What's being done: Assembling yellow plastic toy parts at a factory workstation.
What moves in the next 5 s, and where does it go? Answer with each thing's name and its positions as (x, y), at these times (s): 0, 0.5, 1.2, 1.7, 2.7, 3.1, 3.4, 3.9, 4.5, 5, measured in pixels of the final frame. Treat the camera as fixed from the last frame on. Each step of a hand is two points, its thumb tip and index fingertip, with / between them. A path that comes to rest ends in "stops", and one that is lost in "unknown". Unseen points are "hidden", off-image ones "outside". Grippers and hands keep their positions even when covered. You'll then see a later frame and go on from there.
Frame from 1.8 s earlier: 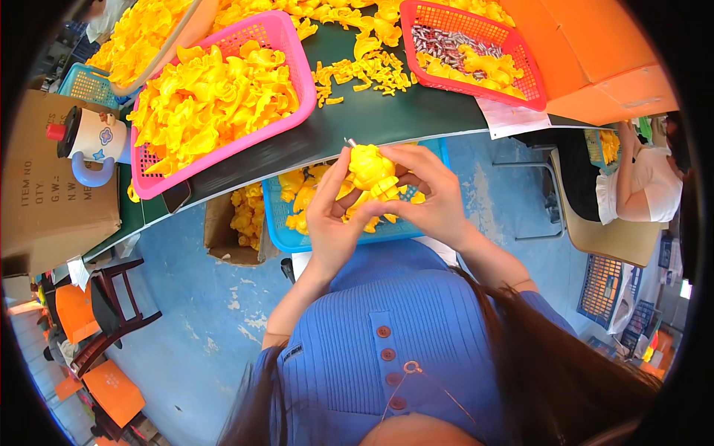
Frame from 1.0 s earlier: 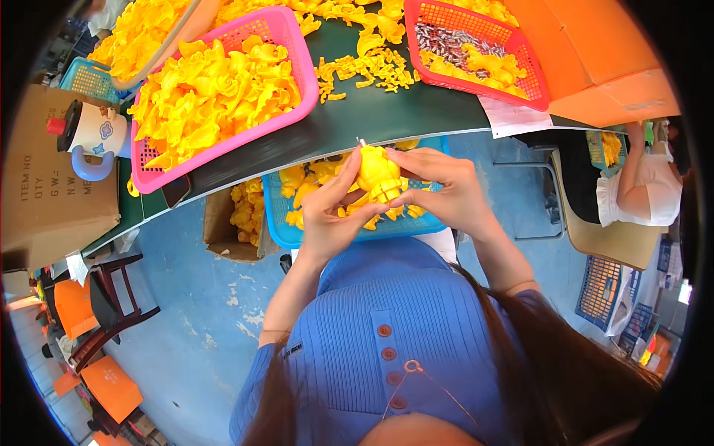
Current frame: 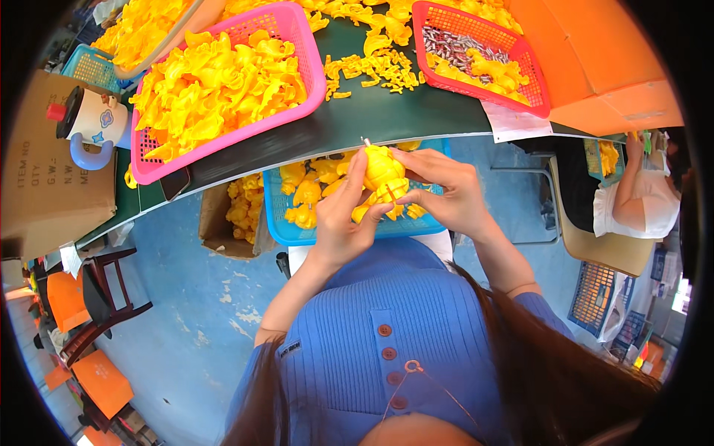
yellow toy shell half with metal pin: (376, 175) (372, 176) (363, 199) (360, 163) (371, 183) (368, 168) (367, 178) (366, 208) (366, 206) (364, 201)
yellow toy shell half: (388, 172) (383, 174) (411, 134) (389, 108) stops
left hand: (390, 206)/(363, 153) (392, 205)/(359, 144) (373, 231)/(358, 170) (388, 194)/(342, 138) (379, 212)/(372, 153) (380, 203)/(360, 133) (356, 208)/(352, 144) (336, 210)/(377, 171) (330, 209)/(379, 177) (331, 205)/(374, 175)
right hand: (408, 195)/(398, 153) (403, 197)/(394, 156) (421, 160)/(410, 127) (380, 176)/(372, 149) (390, 203)/(381, 179) (387, 199)/(376, 175) (400, 181)/(386, 160) (407, 200)/(392, 198) (385, 176)/(376, 169) (379, 169)/(370, 164)

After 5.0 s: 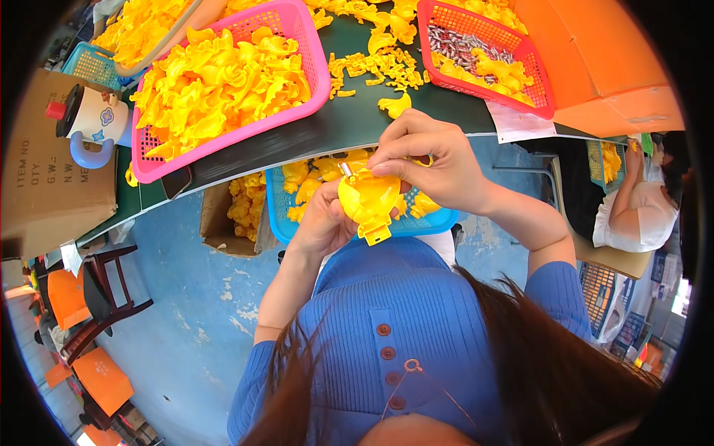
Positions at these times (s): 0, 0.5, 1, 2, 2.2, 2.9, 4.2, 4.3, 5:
yellow toy shell half with metal pin: (369, 202) (360, 193) (355, 191) (370, 187) (376, 183) (362, 159) stops
yellow toy shell half: (396, 106) (396, 106) (396, 106) (396, 106) (396, 106) (392, 114) (369, 149) stops
left hand: (335, 206)/(379, 175) (325, 195)/(366, 163) (350, 200)/(366, 153) (350, 174)/(388, 140) (358, 170)/(381, 137) (347, 158)/(354, 127) (378, 173)/(343, 123) (379, 173)/(344, 123) (383, 175)/(349, 121)
right hand: (384, 170)/(375, 164) (399, 176)/(369, 168) (382, 198)/(371, 165) (394, 186)/(376, 161) (395, 172)/(372, 150) (394, 132)/(393, 112) (389, 171)/(377, 147) (390, 171)/(378, 148) (394, 175)/(378, 153)

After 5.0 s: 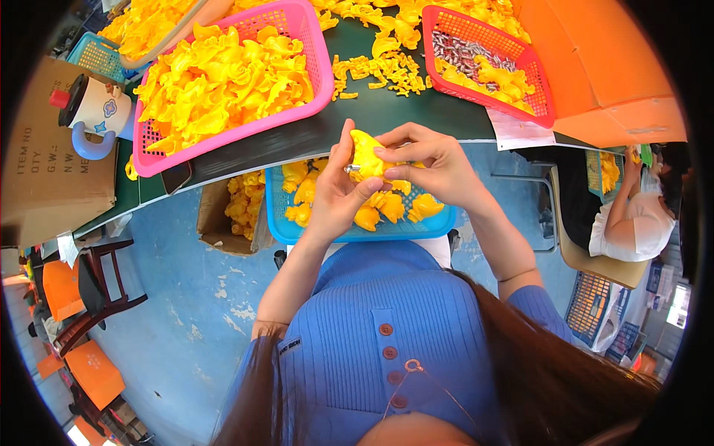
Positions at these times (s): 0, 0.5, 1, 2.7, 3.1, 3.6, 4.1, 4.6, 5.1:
yellow toy shell half: (371, 153) (371, 163) (370, 159) (371, 157) (370, 156) (374, 151) (372, 152) (367, 150) (383, 143)
left hand: (382, 178)/(351, 124) (381, 198)/(355, 124) (391, 189)/(362, 128) (399, 183)/(361, 120) (395, 181)/(366, 120) (396, 174)/(366, 117) (396, 171)/(365, 116) (393, 170)/(359, 115) (380, 180)/(349, 110)
right hand: (393, 178)/(378, 156) (387, 179)/(374, 159) (390, 173)/(369, 150) (398, 173)/(379, 149) (397, 171)/(378, 153) (399, 164)/(381, 142) (397, 166)/(383, 146) (388, 176)/(373, 146) (404, 171)/(391, 133)

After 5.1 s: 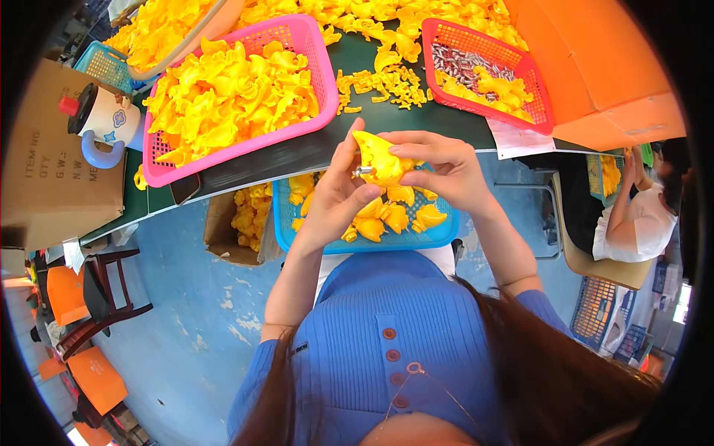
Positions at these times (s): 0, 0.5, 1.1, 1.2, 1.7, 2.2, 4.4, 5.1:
yellow toy shell half with metal pin: (374, 162) (356, 155) (353, 153) (349, 152) (353, 162) (348, 170) (294, 236) (335, 276)
yellow toy shell half: (386, 156) (394, 126) (395, 119) (397, 125) (395, 114) (353, 159) (300, 234) (359, 290)
left hand: (384, 191)/(354, 124) (376, 184)/(335, 126) (369, 174)/(333, 130) (366, 174)/(330, 130) (366, 184)/(327, 127) (367, 196)/(325, 127) (305, 275)/(270, 182) (331, 329)/(319, 201)
right hand: (406, 183)/(394, 146) (410, 139)/(399, 119) (382, 173)/(375, 142) (396, 138)/(401, 111) (404, 135)/(408, 99) (384, 191)/(363, 138) unknown

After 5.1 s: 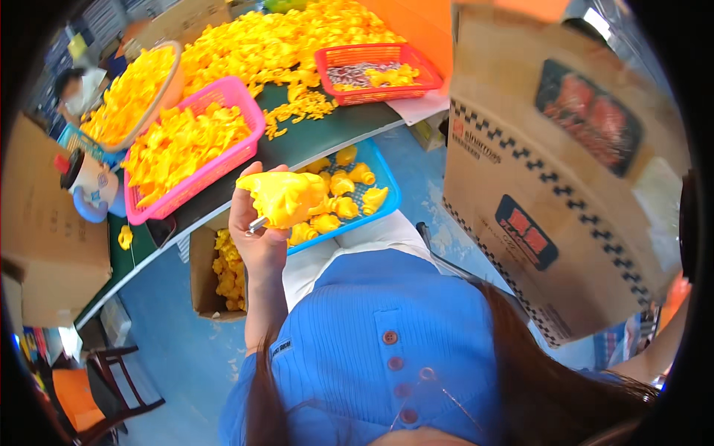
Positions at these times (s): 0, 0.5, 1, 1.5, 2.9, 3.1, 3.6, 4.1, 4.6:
yellow toy shell half with metal pin: (279, 203) (303, 178) (314, 165) (304, 177) (306, 155) (294, 153) stops
yellow toy shell half: (293, 193) (324, 170) (334, 161) (321, 170) (303, 128) (289, 126) (286, 129) (287, 132) (288, 138)
empty cardboard box with checkered stripe: hidden (576, 205) (555, 207) (474, 195) (365, 134) stops
left hand: (282, 234)/(257, 163) (310, 202)/(283, 149) (324, 185)/(295, 141) (315, 192)/(284, 154) (325, 170)/(289, 133) (316, 171)/(280, 133) (311, 166)/(278, 134) (309, 167)/(280, 136) (311, 172)/(278, 136)

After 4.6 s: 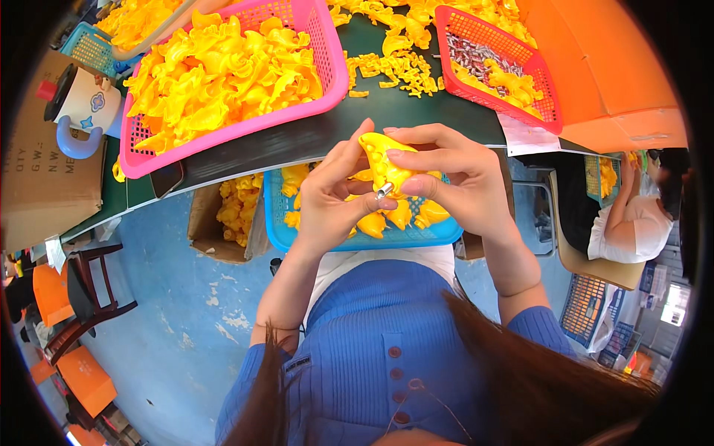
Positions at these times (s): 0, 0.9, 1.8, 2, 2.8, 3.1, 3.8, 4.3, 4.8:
yellow toy shell half with metal pin: (379, 166) (378, 164) (376, 163) (373, 162) (379, 165) (389, 173) (394, 178) (399, 175) (391, 174)
yellow toy shell half: (395, 159) (392, 163) (407, 112) (420, 120) stops
left hand: (397, 202)/(366, 121) (393, 199)/(368, 128) (382, 187)/(362, 127) (381, 188)/(358, 129) (391, 189)/(353, 155) (389, 187)/(373, 185) (372, 203)/(378, 195) (369, 186)/(348, 117) (385, 185)/(395, 147)
right hand: (407, 192)/(393, 161) (405, 180)/(392, 156) (409, 126)/(411, 109) (414, 148)/(415, 119) (409, 158)/(399, 121) (409, 170)/(400, 146) (415, 172)/(417, 167) (427, 158)/(421, 146) (418, 161)/(407, 152)

